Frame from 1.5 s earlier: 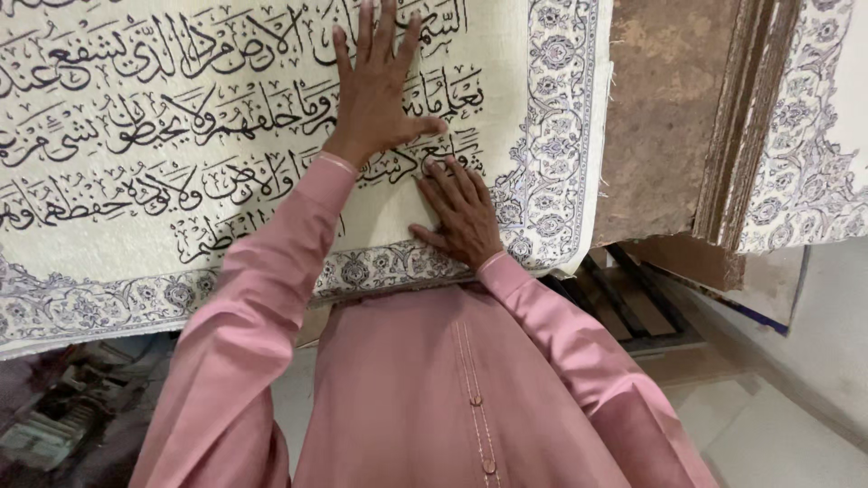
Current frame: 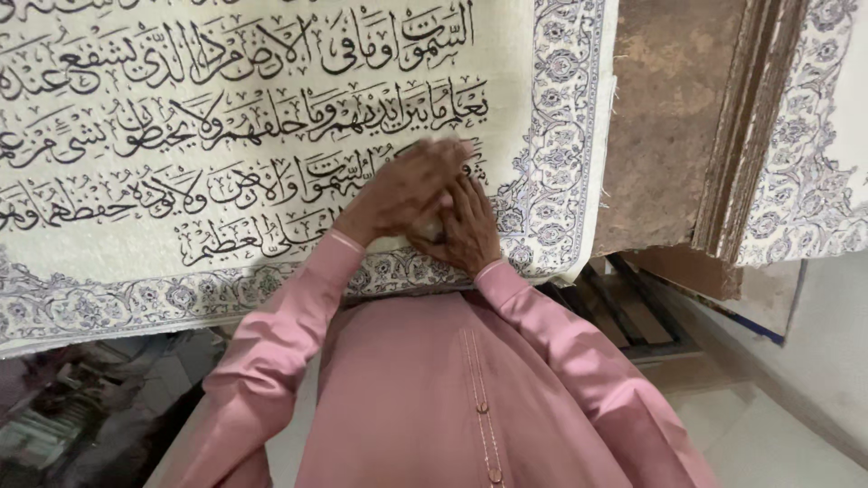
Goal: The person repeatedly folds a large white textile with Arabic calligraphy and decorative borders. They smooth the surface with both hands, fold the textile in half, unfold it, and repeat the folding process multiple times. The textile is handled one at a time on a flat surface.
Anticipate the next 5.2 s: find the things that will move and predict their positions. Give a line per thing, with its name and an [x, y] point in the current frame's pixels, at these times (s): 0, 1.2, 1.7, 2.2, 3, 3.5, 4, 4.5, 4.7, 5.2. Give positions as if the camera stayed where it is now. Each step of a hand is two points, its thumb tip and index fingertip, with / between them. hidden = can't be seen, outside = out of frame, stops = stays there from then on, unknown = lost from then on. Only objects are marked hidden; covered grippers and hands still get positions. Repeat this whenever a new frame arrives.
left hand: [439, 183]/[440, 129] [484, 61]/outside [444, 73]/outside [388, 69]/outside [439, 121]/[456, 71] [451, 97]/[467, 48] [451, 24]/outside [401, 30]/outside [385, 31]/outside [374, 33]/outside
right hand: [409, 237]/[430, 183] [413, 186]/[435, 120] [411, 189]/[431, 120] [412, 189]/[433, 118] [464, 170]/[474, 126] [456, 172]/[463, 132] [390, 150]/[402, 83] [387, 153]/[402, 81] [392, 152]/[405, 82] [403, 140]/[424, 70]

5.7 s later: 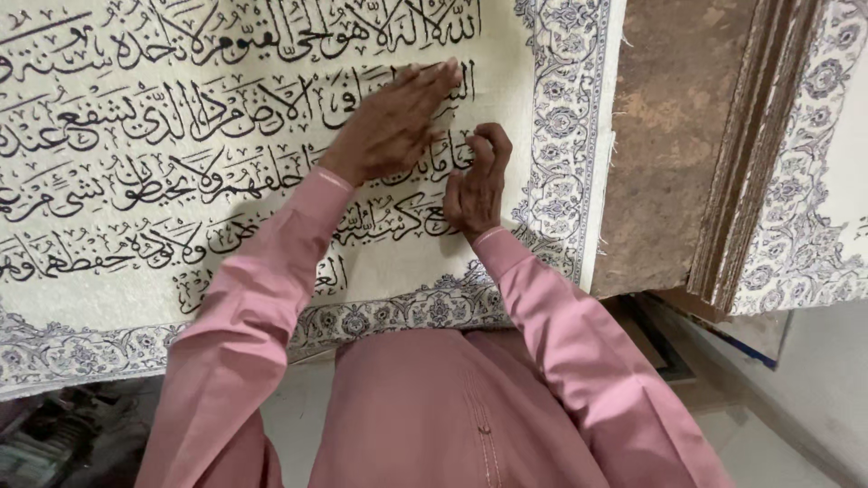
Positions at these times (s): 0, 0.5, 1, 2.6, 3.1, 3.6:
left hand: [446, 136]/[463, 84] [440, 66]/[454, 11] [478, 34]/outside unknown
right hand: [460, 173]/[472, 138] [444, 167]/[452, 133] [399, 158]/[417, 87] [404, 157]/[420, 85] [404, 156]/[421, 84] [436, 141]/[449, 105]

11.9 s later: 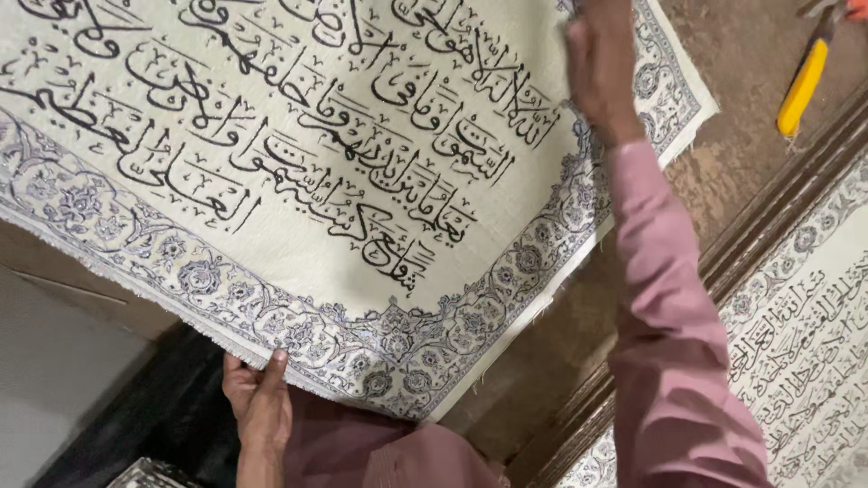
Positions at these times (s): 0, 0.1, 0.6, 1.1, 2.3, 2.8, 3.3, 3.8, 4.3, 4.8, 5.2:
large white calligraphy textile with decorative border: [325, 95] [322, 89] [321, 121] [367, 134] [362, 111] [370, 133] [359, 132] [360, 129] [358, 117] [344, 112] [333, 103]
left hand: [284, 352]/[253, 323] [283, 352]/[250, 324] [287, 346]/[256, 319] [304, 323]/[277, 297] [313, 302]/[309, 284] [312, 316]/[307, 299] [312, 313]/[304, 296] [308, 300]/[306, 287] [313, 300]/[309, 285] [222, 256]/[217, 240] [213, 251]/[211, 234]
right hand: [539, 59]/[546, 14] [530, 78]/[541, 23] [480, 140]/[507, 42] [309, 385]/[287, 286] [334, 340]/[326, 278] [358, 262]/[371, 199] [463, 125]/[508, 51] [300, 415]/[287, 329] [338, 417]/[326, 355] [305, 330]/[288, 279] [306, 334]/[284, 287]

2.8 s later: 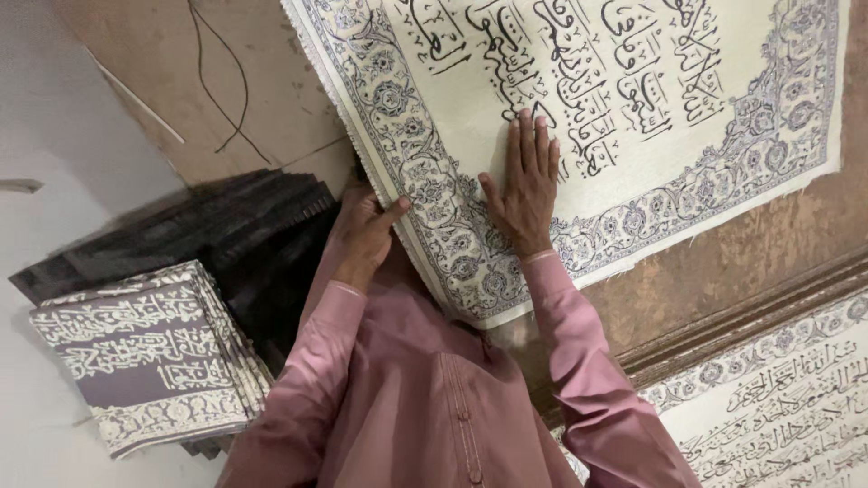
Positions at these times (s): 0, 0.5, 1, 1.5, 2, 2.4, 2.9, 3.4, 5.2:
large white calligraphy textile with decorative border: [549, 61] [532, 59] [543, 53] [541, 44] [547, 29] [543, 16] [536, 3] [511, 10] outside
left hand: [405, 205]/[402, 190] [404, 203]/[400, 187] [403, 191]/[404, 181] [408, 193]/[407, 180] [374, 109]/[371, 95] [372, 100]/[371, 87] [366, 118]/[366, 104] [360, 145]/[360, 126] [336, 156]/[339, 129]
right hand: [481, 169]/[517, 120] [621, 93]/[687, 48] [377, 275]/[394, 199] [393, 299]/[403, 243] [402, 210]/[410, 159] [402, 213]/[404, 164] [391, 235]/[400, 185] [393, 185]/[440, 132] unknown

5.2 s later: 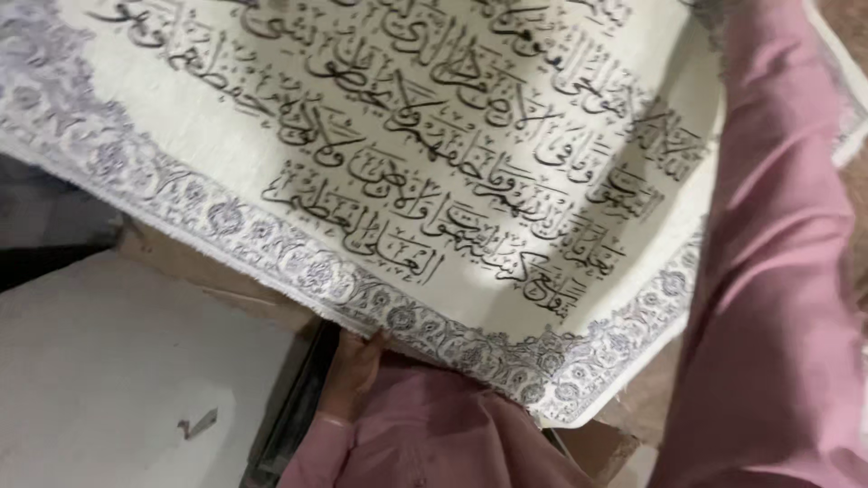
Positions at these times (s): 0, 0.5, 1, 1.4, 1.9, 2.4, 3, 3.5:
large white calligraphy textile with decorative border: [393, 108] [470, 162] [461, 157] [468, 159] [476, 161] [471, 146] [463, 150] [458, 140]
left hand: [386, 330]/[375, 297] [396, 332]/[392, 312] [398, 324]/[392, 303] [398, 311]/[401, 297] [401, 303]/[405, 290] [405, 304]/[404, 288] [392, 303]/[386, 284] [326, 266]/[323, 248]

